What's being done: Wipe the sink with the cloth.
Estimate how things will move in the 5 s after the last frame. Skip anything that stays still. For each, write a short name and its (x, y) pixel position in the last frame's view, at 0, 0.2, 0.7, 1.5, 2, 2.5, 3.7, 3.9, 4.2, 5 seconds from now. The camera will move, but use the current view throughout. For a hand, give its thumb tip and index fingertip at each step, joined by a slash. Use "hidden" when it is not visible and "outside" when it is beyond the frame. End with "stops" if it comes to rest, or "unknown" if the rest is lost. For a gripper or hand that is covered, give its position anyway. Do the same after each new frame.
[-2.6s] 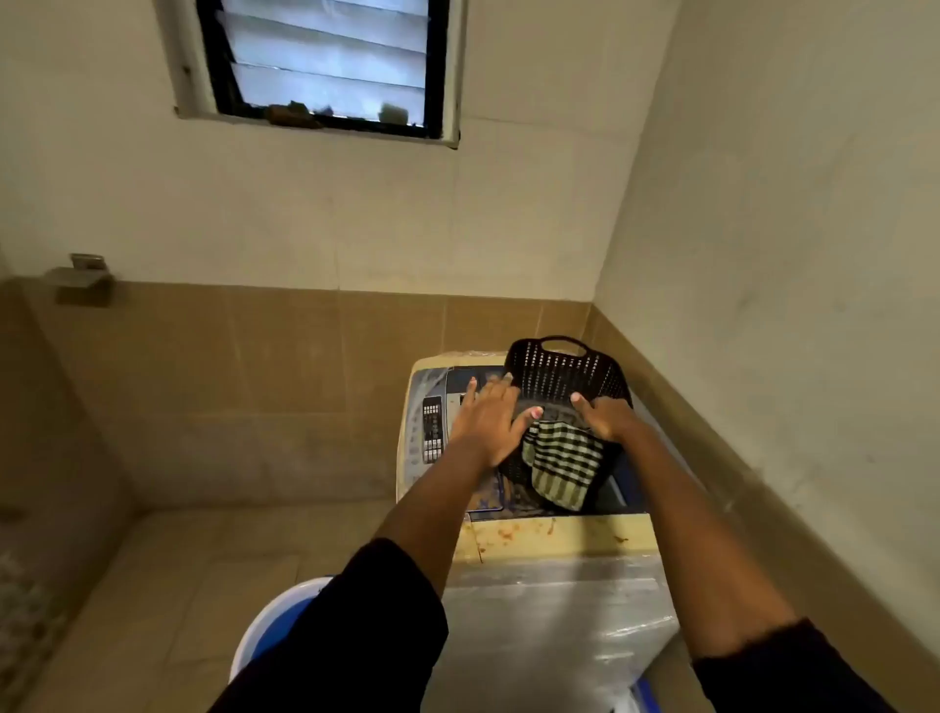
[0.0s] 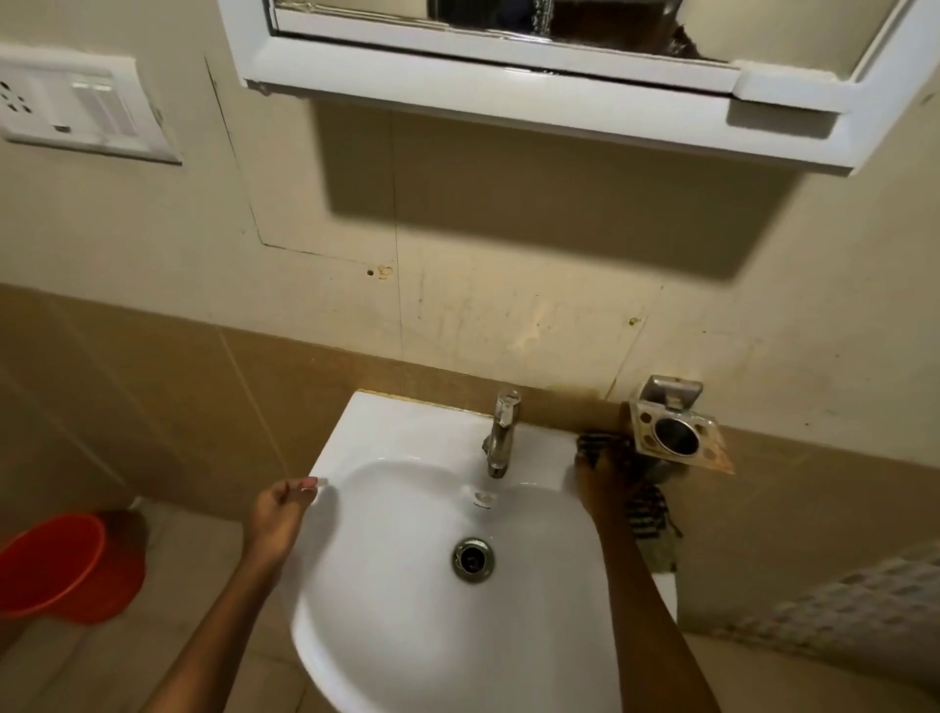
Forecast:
green and black checked cloth: (623, 478) (608, 463) (541, 461) (475, 445) (371, 438) (352, 662) (493, 694) (414, 674) (580, 536) (385, 664)
left hand: (313, 487)/(319, 484) (298, 481)/(305, 478) (321, 486)/(315, 471) (315, 475)/(314, 469) (274, 454)/(293, 464) (321, 490)/(312, 476) (308, 516)/(315, 471) stops
right hand: (580, 460)/(614, 446) (598, 483)/(624, 476) (496, 465)/(517, 435) (448, 448)/(473, 422) (339, 455)/(340, 430) outside/(297, 705) (455, 696)/(441, 675) (427, 692)/(405, 672) (587, 583)/(549, 541) (393, 703)/(360, 652)

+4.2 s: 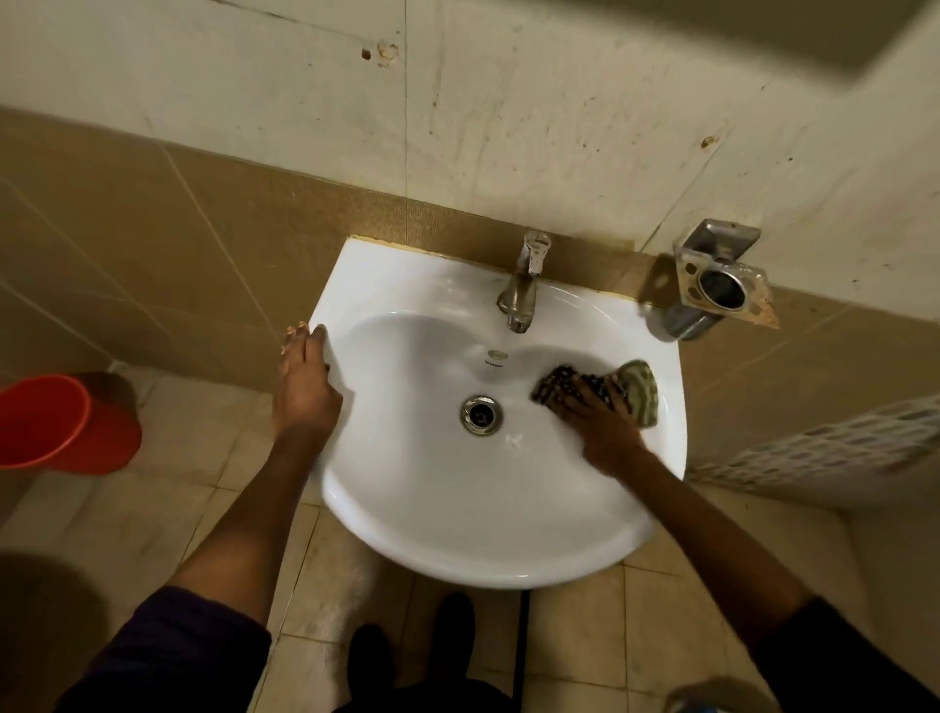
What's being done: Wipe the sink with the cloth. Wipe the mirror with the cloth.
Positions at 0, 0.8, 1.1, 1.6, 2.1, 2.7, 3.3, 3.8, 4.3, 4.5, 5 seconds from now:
green and black checked cloth: (595, 393) (408, 505) (448, 397) (421, 379) (406, 347) (537, 404) (498, 472) (609, 493) (588, 374) (546, 401) (580, 403)
left hand: (309, 370)/(312, 326) (306, 370)/(311, 324) (320, 348)/(312, 324) (325, 349)/(313, 323) (325, 350)/(315, 325) (325, 348)/(312, 323) (325, 350)/(313, 327) (423, 342)/(436, 341) (604, 340)/(611, 298) (565, 311)/(575, 285) (555, 402)/(593, 273)
right hand: (598, 435)/(561, 398) (418, 536)/(381, 495) (435, 426)/(425, 389) (411, 392)/(416, 341) (447, 396)/(416, 358) (537, 433)/(530, 407) (503, 463)/(507, 458) (612, 437)/(583, 461) (617, 374)/(641, 292) (595, 389)/(654, 315) (577, 413)/(594, 321)

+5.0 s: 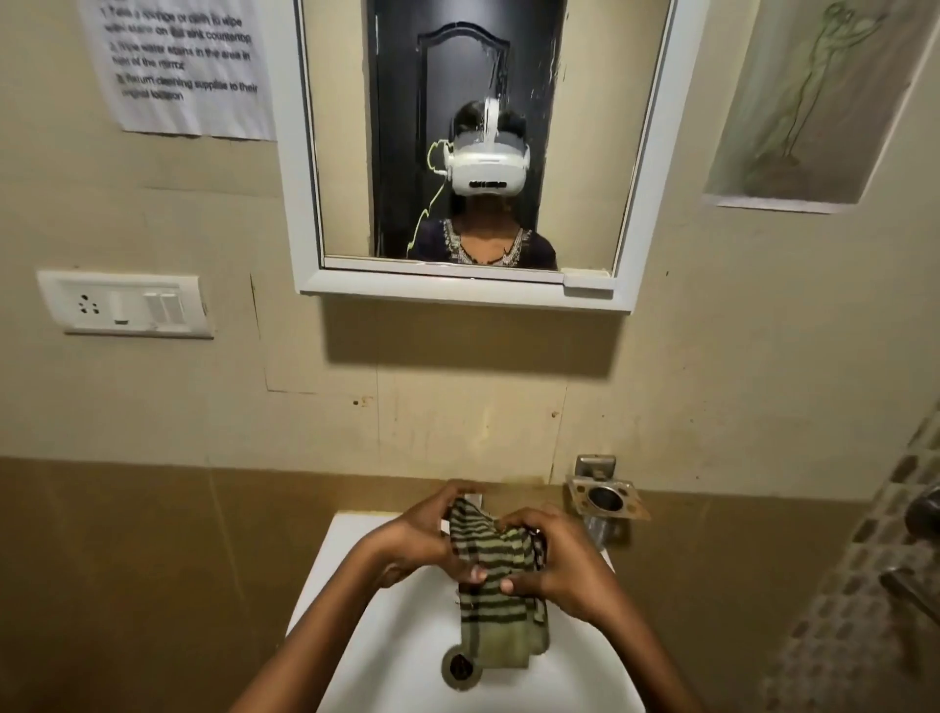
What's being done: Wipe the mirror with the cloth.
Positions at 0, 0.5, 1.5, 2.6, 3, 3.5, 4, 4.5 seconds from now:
green and black checked cloth: (499, 581) (592, 134) outside outside outside outside (371, 127) (368, 120)
left hand: (480, 580)/(489, 497) (476, 122)/(476, 117) outside outside outside (278, 99)/(260, 58) (278, 100)/(259, 57) (278, 114)/(262, 67)
right hand: (498, 588)/(496, 524) (617, 100)/(653, 111) outside outside (576, 22)/outside (538, 18)/outside (373, 174)/(333, 107) (372, 177)/(342, 86)

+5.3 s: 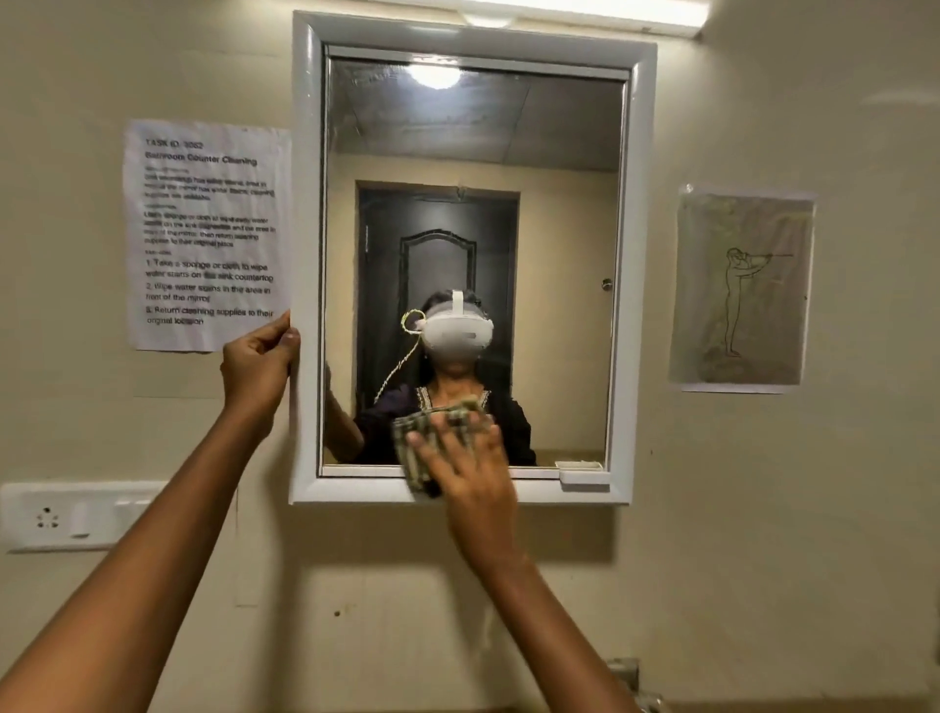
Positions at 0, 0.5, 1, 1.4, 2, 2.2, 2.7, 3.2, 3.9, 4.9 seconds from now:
green and black checked cloth: (438, 444) (630, 492) (451, 509) (322, 513) (474, 473) (356, 475) (332, 315) (327, 73) (623, 136) (616, 91)
left hand: (294, 331)/(283, 315) (294, 334)/(283, 314) (293, 333)/(283, 315) (293, 333)/(286, 317) (291, 336)/(293, 325) (293, 335)/(292, 320) (278, 285)/(287, 275) (304, 304)/(287, 279) (299, 306)/(285, 288) (303, 306)/(283, 285)
right hand: (450, 474)/(420, 432) (618, 506)/(631, 491) (432, 502)/(461, 490) (329, 564)/(317, 508) (462, 485)/(473, 470) (362, 486)/(361, 463) (351, 352)/(335, 325) (331, 73)/(335, 49) (625, 124)/(638, 108) (633, 98)/(612, 41)

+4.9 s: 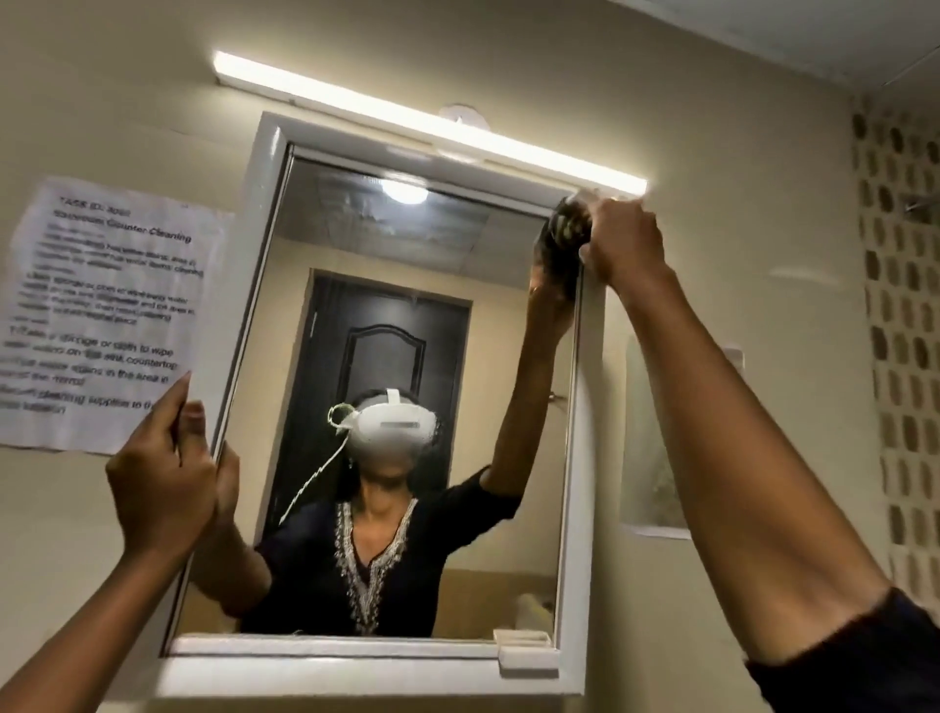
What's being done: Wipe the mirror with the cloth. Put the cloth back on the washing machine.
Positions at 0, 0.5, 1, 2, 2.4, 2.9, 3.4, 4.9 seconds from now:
green and black checked cloth: (576, 232) (572, 530) (537, 702) outside (185, 678) (234, 658) (624, 696) outside
left hand: (199, 409)/(182, 379) (193, 406)/(181, 381) (190, 403)/(179, 378) (192, 405)/(180, 378) (190, 403)/(180, 377) (188, 403)/(179, 376) (191, 406)/(175, 375) outside
right hand: (591, 241)/(573, 190) (591, 570)/(571, 504) (512, 696)/(562, 685) outside outside (178, 700)/outside outside outside

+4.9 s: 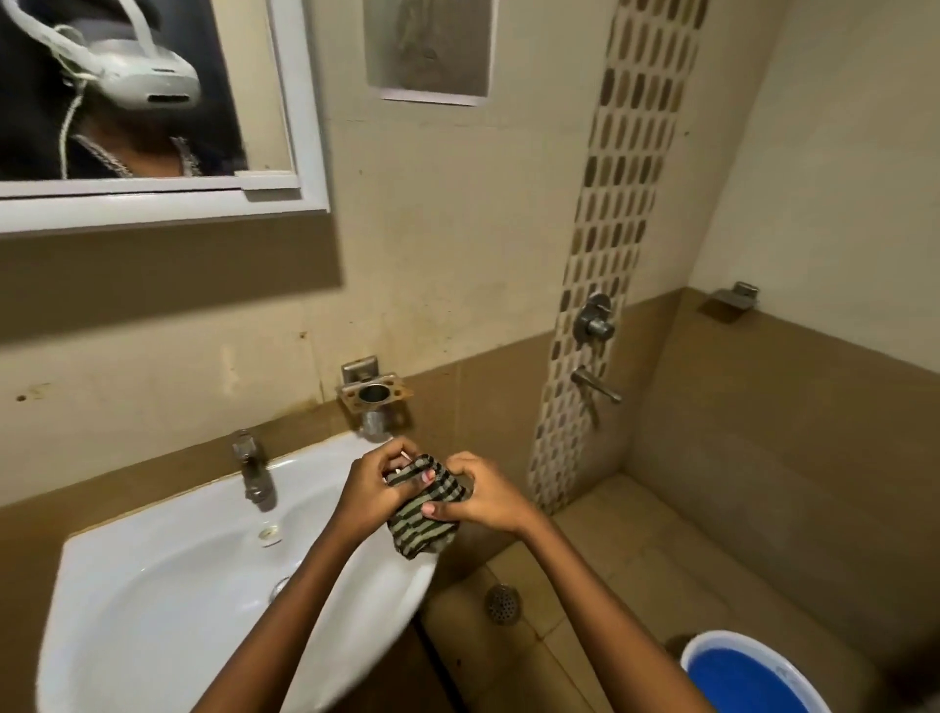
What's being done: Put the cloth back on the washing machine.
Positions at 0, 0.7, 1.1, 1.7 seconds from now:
green and black checked cloth: (423, 504) outside outside outside
left hand: (431, 477)/(422, 465) outside outside outside
right hand: (423, 509)/(431, 486) outside outside outside

